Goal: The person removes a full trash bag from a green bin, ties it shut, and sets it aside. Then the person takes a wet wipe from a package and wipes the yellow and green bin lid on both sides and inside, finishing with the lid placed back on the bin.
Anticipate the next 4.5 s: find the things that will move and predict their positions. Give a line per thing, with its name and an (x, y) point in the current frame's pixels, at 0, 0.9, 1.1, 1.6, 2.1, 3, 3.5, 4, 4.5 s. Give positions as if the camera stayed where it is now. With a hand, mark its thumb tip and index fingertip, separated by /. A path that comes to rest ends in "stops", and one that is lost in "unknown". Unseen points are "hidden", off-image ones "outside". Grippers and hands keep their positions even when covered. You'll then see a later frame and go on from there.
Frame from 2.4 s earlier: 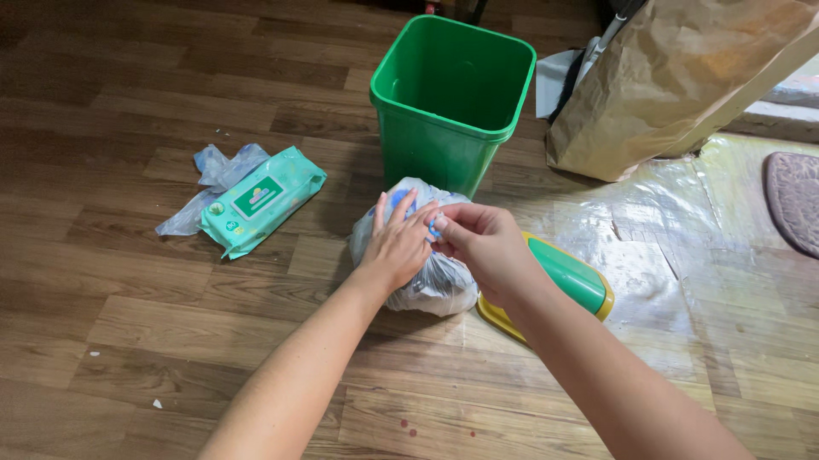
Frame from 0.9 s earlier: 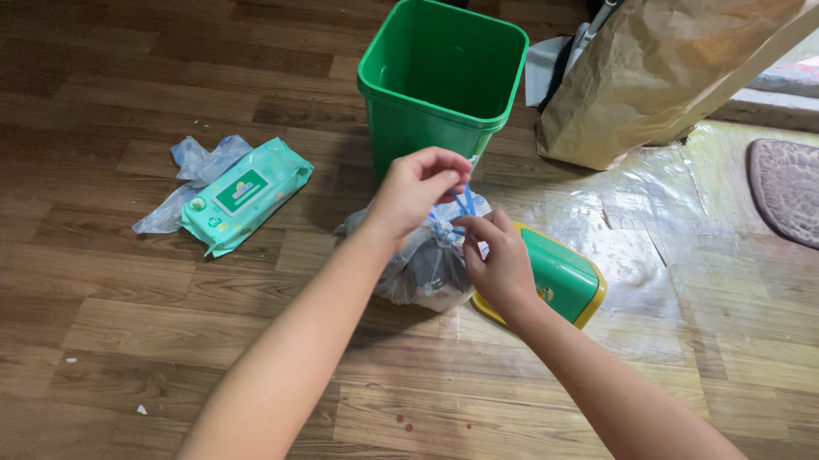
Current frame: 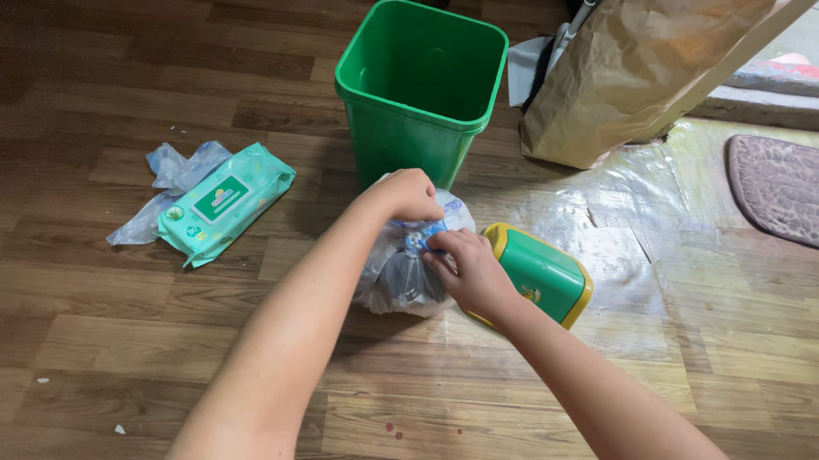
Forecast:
left hand: (432, 217)/(423, 214) (417, 205)/(418, 198) (401, 207)/(401, 203) (398, 239)/(396, 235) (409, 235)/(407, 235) (405, 238)/(400, 223) (411, 240)/(402, 223) (427, 257)/(432, 231) (428, 253)/(442, 220)
right hand: (426, 257)/(430, 250) (424, 252)/(427, 247) (422, 235)/(419, 239) (422, 237)/(406, 228) (424, 242)/(415, 241) (422, 242)/(422, 236) (420, 248)/(421, 243) (429, 245)/(434, 245) (441, 235)/(434, 242)

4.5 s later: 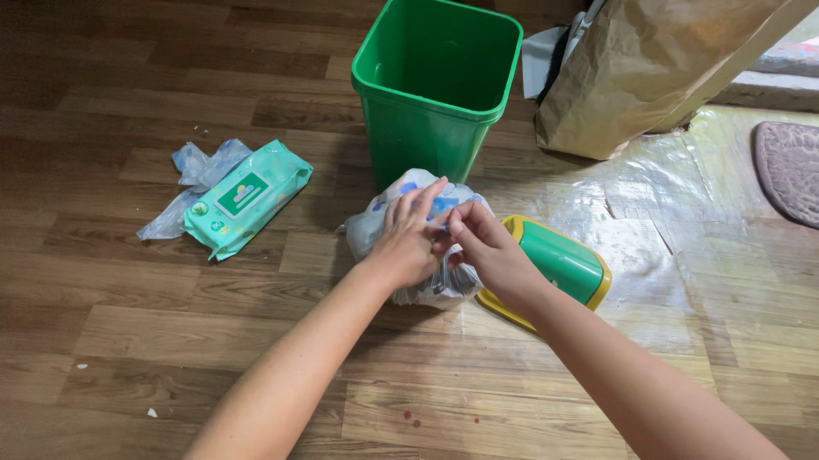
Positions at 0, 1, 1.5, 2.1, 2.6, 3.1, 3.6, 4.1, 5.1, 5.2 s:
full white and blue trash bag: (417, 240) (414, 242) (410, 248) (576, 202) (634, 192) (621, 167) stops
green plastic bin: (434, 82) (434, 82) (434, 82) (434, 82) (434, 82) (434, 82) (393, 100) (376, 189) (452, 145) (452, 145)
yellow and green bin lid: (554, 267) (554, 267) (554, 267) (554, 267) (554, 267) (554, 267) (533, 270) (486, 276) (541, 265) (541, 265)
teal wet wipes package: (247, 198) (247, 198) (247, 198) (247, 198) (247, 198) (247, 198) (247, 198) (247, 198) (247, 198) (270, 203)
left hand: (444, 242)/(458, 208) (438, 244)/(419, 228) (452, 189)/(465, 183) (765, 86)/(795, 92) (699, 109)/(723, 96) (660, 174)/(686, 138) (411, 142)/(418, 107) (385, 241)/(393, 226) (239, 247)/(233, 234) (235, 242)/(238, 240)
right hand: (457, 222)/(450, 229) (480, 212)/(486, 186) (531, 216)/(527, 202) (735, 192)/(704, 184) (663, 206)/(723, 187) (652, 206)/(709, 195) (551, 299)/(583, 263) (504, 291)/(519, 247) (389, 327)/(406, 293) (386, 332)/(402, 302)

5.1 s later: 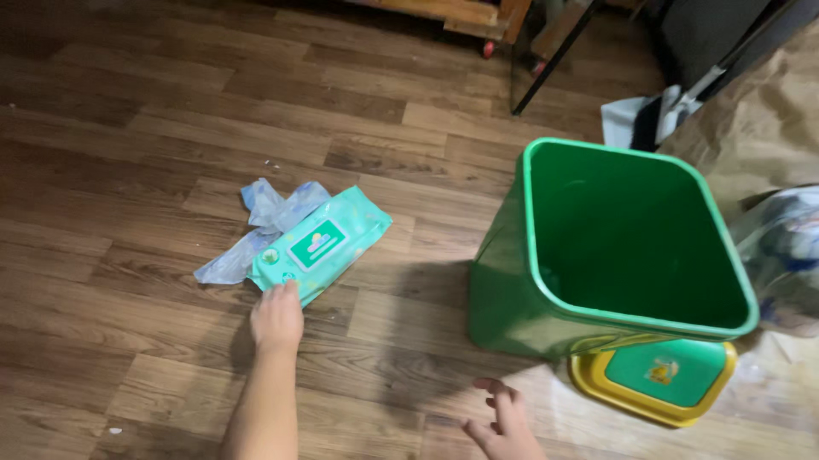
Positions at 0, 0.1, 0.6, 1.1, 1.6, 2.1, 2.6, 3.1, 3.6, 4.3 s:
teal wet wipes package: (320, 245) (316, 243) (350, 375) (355, 386) stops
left hand: (294, 301)/(289, 286) (291, 295)/(293, 294) (369, 436)/(362, 439) (374, 384)/(344, 358) (294, 367)/(296, 340) (351, 370)/(349, 367) (346, 390)/(345, 391) (352, 385)/(351, 387) (339, 386)/(338, 387) (348, 384)/(348, 387)
right hand: (462, 421)/(479, 378) (457, 426)/(473, 388) outside/(401, 419) outside/(372, 409) outside/(377, 405) stops

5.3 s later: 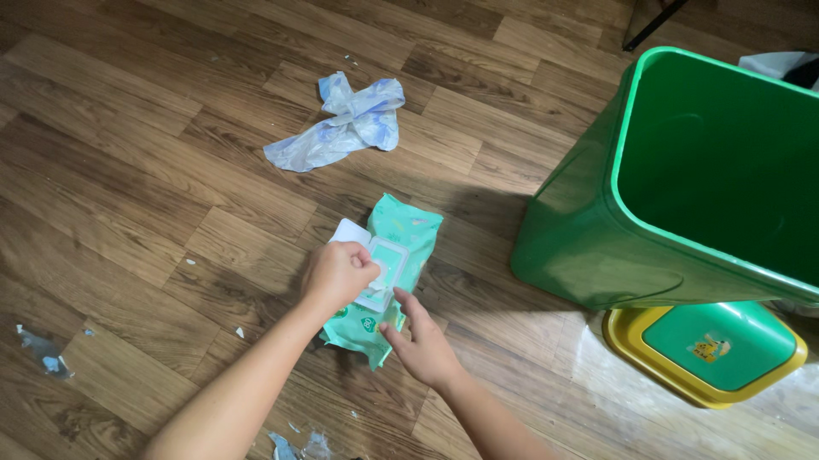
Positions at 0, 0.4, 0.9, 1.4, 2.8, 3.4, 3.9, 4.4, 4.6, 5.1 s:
green plastic bin: (685, 183) (685, 183) (685, 183) (685, 183) (685, 183) (713, 162) (685, 146) (701, 139) stops
yellow and green bin lid: (706, 348) (706, 348) (706, 348) (706, 348) (710, 322) (682, 356) (637, 327) (618, 327) (648, 340) (663, 345)
teal wet wipes package: (385, 277) (382, 278) (390, 275) (387, 271) (390, 234) stops
white wet wipe: (379, 277) (424, 253) (445, 313) (449, 312) (638, 376) (642, 264) (578, 245) (613, 360) (597, 370) (600, 374)
left hand: (374, 269)/(366, 265) (397, 257)/(400, 256) (383, 276)/(382, 242) (408, 309)/(409, 265) (629, 348)/(637, 340) (633, 269)/(668, 222) (664, 210)/(669, 171) (652, 321)/(651, 296) (643, 322)/(619, 280) (637, 339)/(633, 291)
right hand: (381, 327)/(396, 289) (410, 286)/(420, 255) (448, 293)/(442, 284) (452, 299)/(452, 289) (769, 364)/(801, 329) (779, 376)/(758, 370) (736, 348)/(695, 340) (699, 333)/(678, 335) (706, 357)/(684, 347) (739, 350)/(706, 346)

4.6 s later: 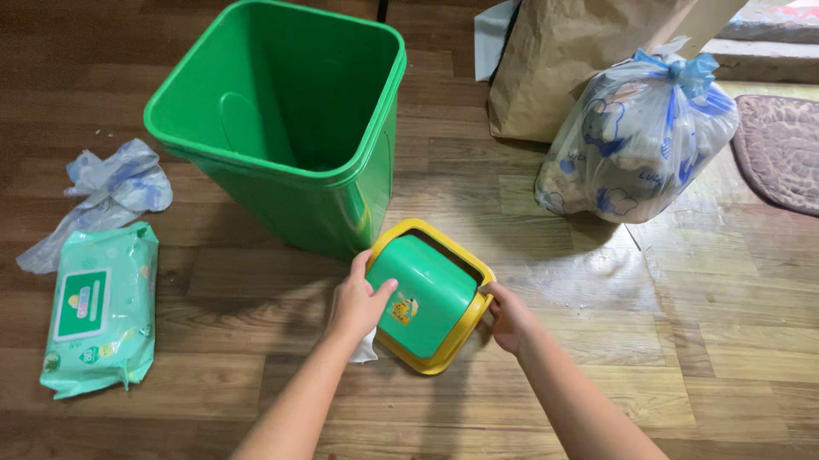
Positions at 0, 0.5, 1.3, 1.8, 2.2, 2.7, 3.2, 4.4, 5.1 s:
yellow and green bin lid: (425, 294) (431, 295) (419, 300) (416, 297) (421, 301) (411, 314) (434, 332) (425, 311) (427, 300)
white wet wipe: (363, 345) (355, 350) (435, 271) (400, 237) (432, 241) (461, 292) (397, 282) (421, 279) (390, 279)
left hand: (393, 283)/(367, 251) (383, 302)/(370, 257) (443, 256)/(446, 232) (424, 254)/(441, 237) (460, 278)/(460, 239) (469, 277)/(462, 262) (398, 228)/(401, 255) (429, 297)/(413, 255) (410, 288)/(390, 246)
right hand: (483, 288)/(479, 285) (500, 273)/(491, 278) (471, 300)/(487, 269) (465, 311)/(485, 277) (475, 329)/(493, 295) (465, 338)/(484, 302) (461, 330)/(485, 285) (480, 309)/(484, 310) (479, 296)/(480, 291)

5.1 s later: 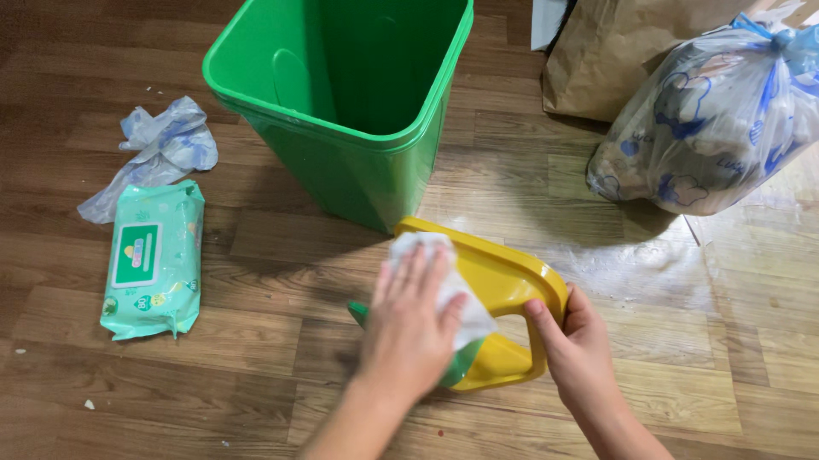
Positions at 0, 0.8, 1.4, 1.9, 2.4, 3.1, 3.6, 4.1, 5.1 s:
yellow and green bin lid: (476, 304) (516, 270) (489, 265) (497, 272) (507, 278) (482, 289) (463, 282) (470, 266) (502, 285)
white wet wipe: (442, 281) (455, 285) (475, 273) (500, 286) (478, 268) (457, 269) (504, 294) (544, 268) (494, 254)
left hand: (463, 294)/(443, 246) (466, 273)/(443, 231) (526, 313)/(486, 253) (541, 342)/(518, 275) (509, 300)/(490, 246) (440, 273)/(446, 247) (518, 320)/(483, 257) (525, 279)/(506, 223) (470, 273)/(473, 236)
right hand: (531, 304)/(530, 297) (565, 295)/(573, 296) (537, 322)/(540, 322) (552, 322)/(546, 313) (561, 328)/(554, 307) (513, 288)/(525, 282) (526, 322)/(533, 304) (548, 303)/(541, 300) (569, 291)/(568, 295)

